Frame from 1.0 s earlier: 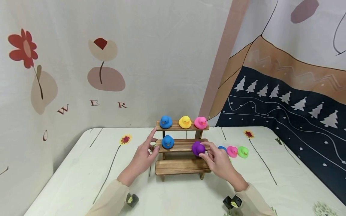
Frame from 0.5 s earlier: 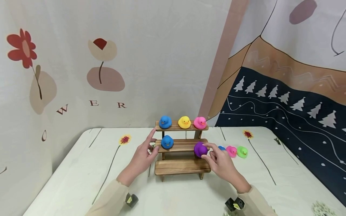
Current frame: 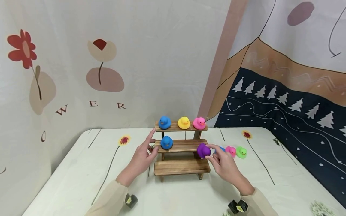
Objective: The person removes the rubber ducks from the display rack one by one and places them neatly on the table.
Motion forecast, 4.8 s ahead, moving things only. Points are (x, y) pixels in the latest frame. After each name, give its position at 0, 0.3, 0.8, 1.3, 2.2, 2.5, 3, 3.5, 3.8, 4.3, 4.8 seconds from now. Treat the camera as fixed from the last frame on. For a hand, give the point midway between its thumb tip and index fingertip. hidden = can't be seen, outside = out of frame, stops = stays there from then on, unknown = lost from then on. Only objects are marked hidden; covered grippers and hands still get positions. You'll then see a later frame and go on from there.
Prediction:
purple rubber duck: (203, 151) (206, 151) (210, 151) (214, 151) (219, 152) (221, 153) (229, 155) (233, 156) (235, 157) (236, 160) (236, 160)
right hand: (202, 153) (204, 153) (208, 153) (212, 152) (216, 153) (219, 154) (227, 156) (232, 157) (233, 157) (234, 160) (234, 161)

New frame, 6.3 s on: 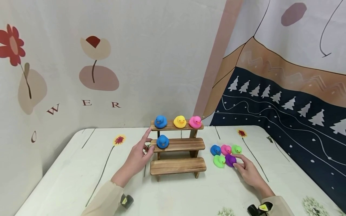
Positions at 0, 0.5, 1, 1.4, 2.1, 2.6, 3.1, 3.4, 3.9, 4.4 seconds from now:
right hand: (228, 160) (229, 160) (229, 159) (227, 156) (222, 153) (217, 151) (207, 151) (202, 150) (196, 149) (192, 148)

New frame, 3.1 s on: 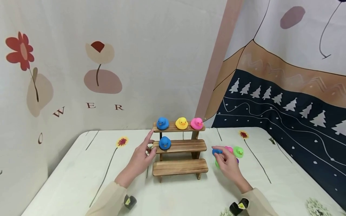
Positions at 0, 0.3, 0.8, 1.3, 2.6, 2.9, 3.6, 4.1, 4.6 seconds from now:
right hand: (209, 152) (204, 152) (198, 150) (194, 149) (186, 148) (184, 147) (176, 147) (169, 147) (163, 146)

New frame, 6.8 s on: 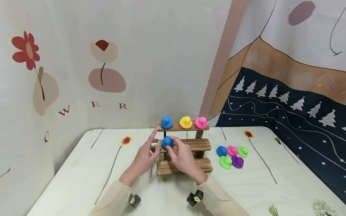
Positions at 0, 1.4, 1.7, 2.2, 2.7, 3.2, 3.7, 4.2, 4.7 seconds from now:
blue rubber duck: (168, 143) (170, 144) (171, 144) (172, 144) (175, 145) (178, 145) (181, 146) (184, 146) (186, 146)
right hand: (162, 143) (165, 144) (166, 145) (167, 146) (171, 145) (174, 145) (177, 146) (180, 147) (183, 147)

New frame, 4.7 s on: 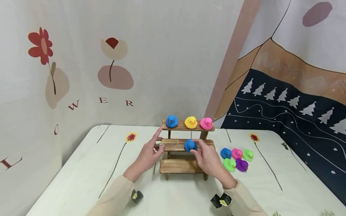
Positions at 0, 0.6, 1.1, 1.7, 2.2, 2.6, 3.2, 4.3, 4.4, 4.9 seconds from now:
blue rubber duck: (190, 146) (195, 146) (199, 147) (204, 147) (209, 147) (212, 147) (217, 147) (229, 150) (230, 151) (240, 152)
right hand: (187, 147) (192, 148) (196, 148) (201, 148) (206, 148) (209, 148) (214, 148) (227, 150) (227, 151) (238, 152)

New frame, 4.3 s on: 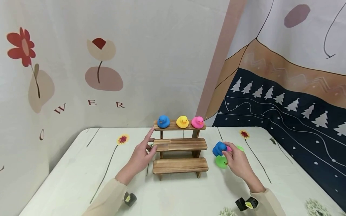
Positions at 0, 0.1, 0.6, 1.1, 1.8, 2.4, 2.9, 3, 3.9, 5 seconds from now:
blue rubber duck: (221, 148) (222, 148) (231, 149) (240, 150) (247, 158) (244, 160) (243, 160) (243, 160) (244, 161) hidden
right hand: (218, 148) (219, 148) (229, 149) (237, 150) (243, 158) (241, 160) (241, 160) (241, 160) (243, 160) (221, 149)

